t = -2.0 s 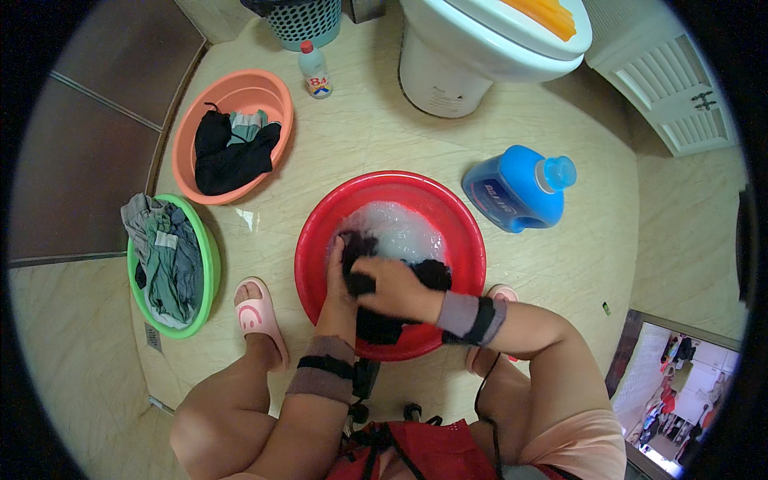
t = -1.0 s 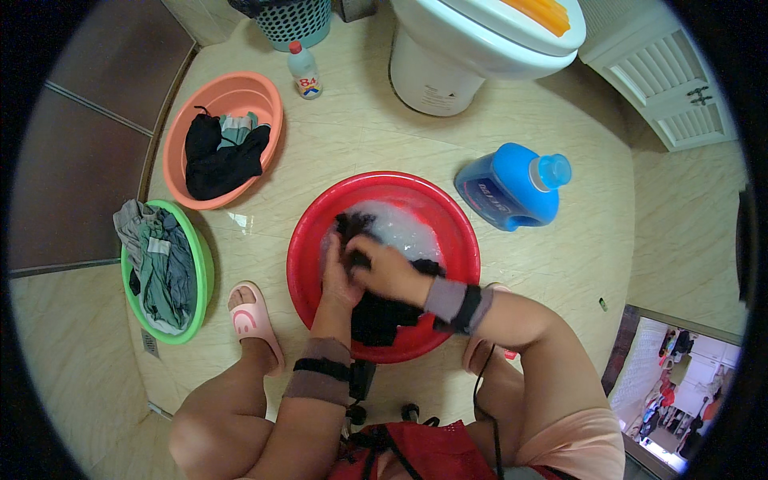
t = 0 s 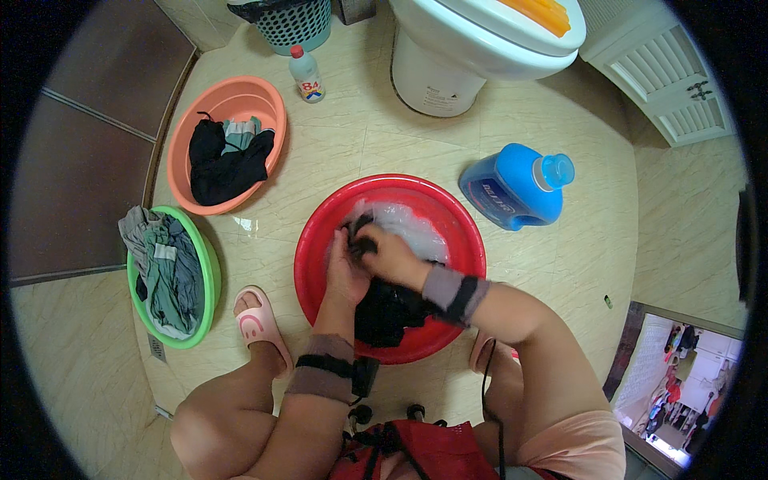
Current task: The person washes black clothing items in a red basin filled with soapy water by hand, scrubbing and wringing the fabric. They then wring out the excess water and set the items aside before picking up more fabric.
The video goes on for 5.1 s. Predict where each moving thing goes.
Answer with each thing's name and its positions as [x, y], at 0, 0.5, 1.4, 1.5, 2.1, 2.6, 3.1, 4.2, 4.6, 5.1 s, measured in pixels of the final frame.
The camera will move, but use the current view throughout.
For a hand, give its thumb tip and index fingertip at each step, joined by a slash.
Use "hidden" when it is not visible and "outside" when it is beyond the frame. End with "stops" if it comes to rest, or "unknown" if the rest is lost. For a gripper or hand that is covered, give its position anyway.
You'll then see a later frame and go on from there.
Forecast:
wet black garment: [384, 302] [394, 283] [380, 327] [388, 291] [381, 313] [381, 324] [387, 288] [389, 299] [388, 294] [380, 327]
left hand: [342, 231]/[357, 225] [358, 234]/[370, 228] [346, 242]/[366, 238] [351, 236]/[371, 230] [334, 232]/[363, 228] [353, 244]/[373, 233] [345, 240]/[347, 237] [348, 242]/[369, 237] [343, 239]/[353, 236] [349, 244]/[371, 237]
right hand: [365, 255]/[360, 238] [383, 215]/[389, 214] [344, 284]/[348, 269] [364, 231]/[373, 228] [354, 274]/[352, 257] [339, 277]/[349, 267] [405, 253]/[409, 231] [354, 242]/[361, 233] [401, 242]/[405, 229] [337, 288]/[342, 275]

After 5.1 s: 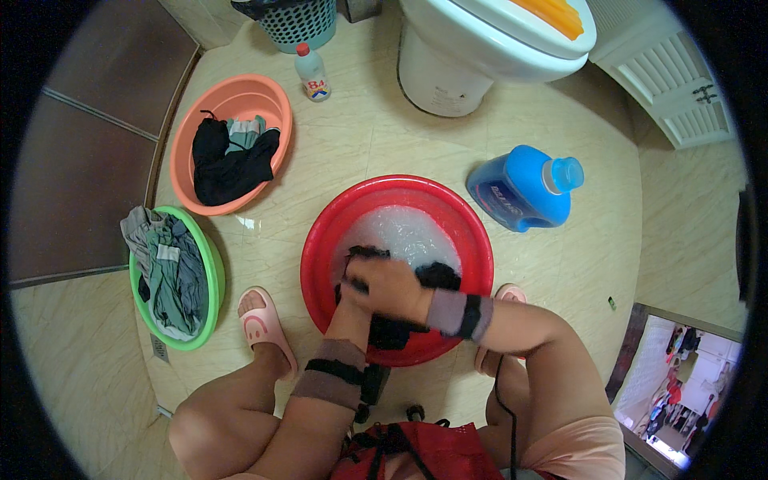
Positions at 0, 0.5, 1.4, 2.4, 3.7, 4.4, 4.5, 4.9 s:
wet black garment: [389, 329] [400, 291] [396, 317] [399, 285] [399, 286] [415, 264] [410, 268] [389, 285]
left hand: [358, 246]/[380, 238] [366, 244]/[382, 240] [351, 244]/[375, 233] [363, 238]/[366, 233] [359, 240]/[357, 234] [361, 245]/[383, 235] [357, 246]/[379, 235] [352, 237]/[358, 229]
right hand: [347, 290]/[352, 277] [381, 234]/[393, 227] [353, 272]/[361, 257] [395, 237]/[399, 216] [405, 242]/[404, 229] [349, 282]/[358, 267] [345, 293]/[352, 277] [396, 246]/[408, 235]

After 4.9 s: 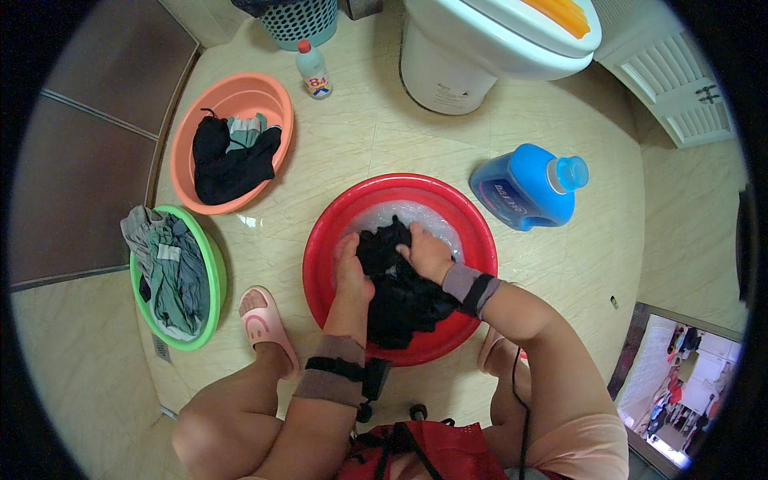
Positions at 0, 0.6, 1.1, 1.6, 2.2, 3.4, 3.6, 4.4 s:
wet black garment: [394, 283] [413, 279] [393, 319] [403, 286] [408, 297] [426, 276] [408, 303] [401, 289]
left hand: [356, 234]/[363, 227] [334, 239]/[358, 230] [358, 240]/[386, 231] [353, 235]/[361, 232] [365, 236]/[384, 230] [354, 237]/[374, 226] [368, 238]/[389, 229] [355, 234]/[365, 226]
right hand: [401, 243]/[413, 232] [345, 314]/[348, 296] [357, 267]/[367, 254] [407, 241]/[416, 230] [372, 238]/[384, 228] [347, 289]/[352, 271] [367, 247]/[378, 239] [392, 245]/[394, 225]

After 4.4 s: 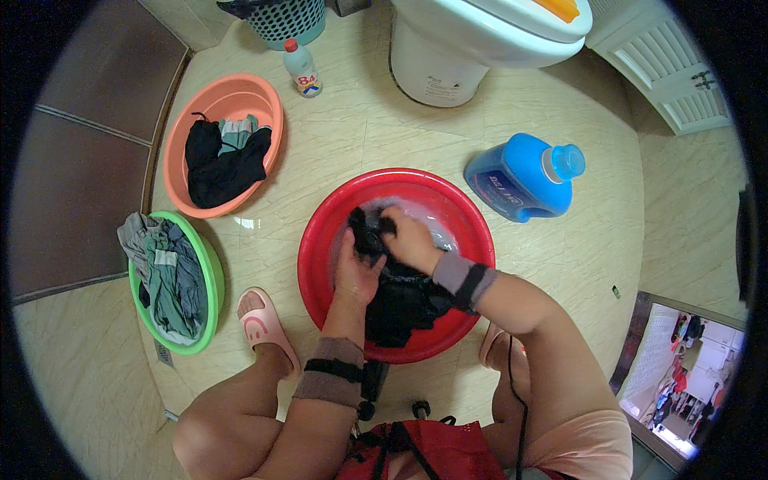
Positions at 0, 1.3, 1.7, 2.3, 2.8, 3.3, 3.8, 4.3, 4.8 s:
wet black garment: [396, 286] [398, 286] [422, 268] [392, 277] [387, 318] [401, 267] [392, 289] [408, 272] [403, 306]
left hand: [346, 232]/[357, 223] [358, 232]/[357, 226] [342, 245]/[364, 228] [358, 229]/[355, 219] [336, 231]/[360, 222] [344, 239]/[370, 230] [352, 235]/[353, 230] [319, 238]/[346, 230] [357, 238]/[377, 228]
right hand: [385, 242]/[386, 221] [399, 234]/[401, 216] [337, 285]/[345, 268] [389, 222]/[405, 214] [351, 276]/[356, 260] [341, 279]/[348, 264] [395, 246]/[409, 230] [332, 309]/[339, 286] [357, 250]/[365, 237]

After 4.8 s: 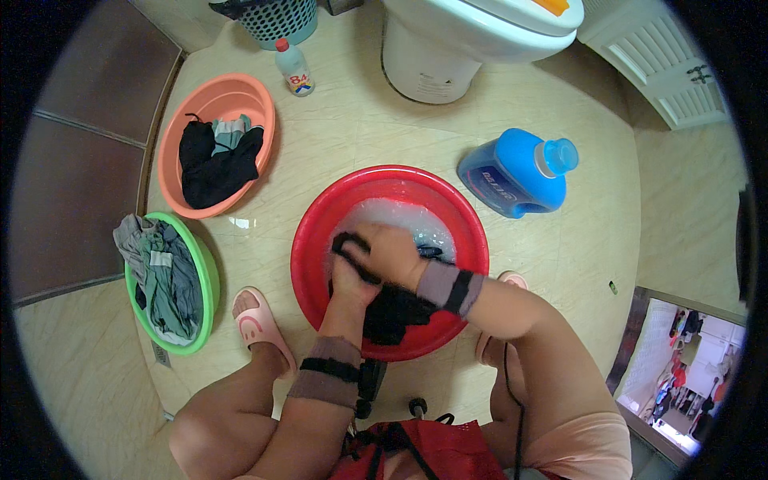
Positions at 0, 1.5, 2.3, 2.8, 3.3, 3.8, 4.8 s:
wet black garment: [394, 305] [386, 275] [377, 313] [387, 277] [387, 294] [380, 317] [358, 260]
left hand: [346, 236]/[365, 226] [340, 230]/[356, 224] [336, 234]/[356, 222] [318, 213]/[340, 199] [332, 234]/[350, 229] [337, 241]/[355, 231] [329, 242]/[350, 233]
right hand: [345, 249]/[353, 235] [367, 219]/[376, 207] [333, 264]/[340, 247] [380, 260]/[370, 237] [391, 239]/[387, 215] [343, 283]/[340, 261] [337, 315]/[335, 296]

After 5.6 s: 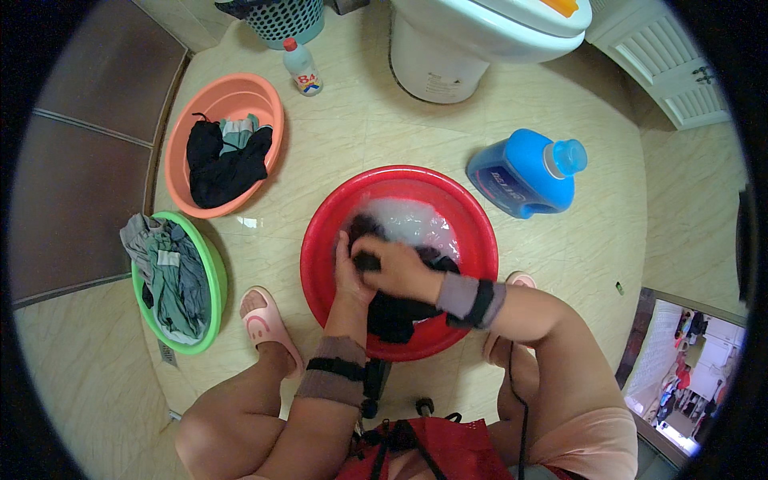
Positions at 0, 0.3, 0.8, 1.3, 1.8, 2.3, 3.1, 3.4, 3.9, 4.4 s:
wet black garment: [391, 307] [370, 259] [395, 282] [366, 267] [392, 269] [368, 251] [400, 276] [356, 259] [385, 247] [392, 289]
left hand: [342, 233]/[363, 226] [338, 235]/[368, 226] [342, 235]/[350, 229] [339, 234]/[366, 222] [338, 231]/[347, 222] [329, 235]/[358, 226] [345, 233]/[361, 230] [324, 244]/[346, 231] [324, 213]/[342, 195] [337, 240]/[354, 228]
right hand: [362, 273]/[356, 251] [346, 308]/[345, 287] [403, 243]/[417, 229] [353, 325]/[347, 307] [400, 233]/[415, 216] [352, 299]/[347, 275] [400, 229]/[408, 215] [337, 311]/[336, 285] [387, 262]/[375, 236] [422, 240]/[420, 227]

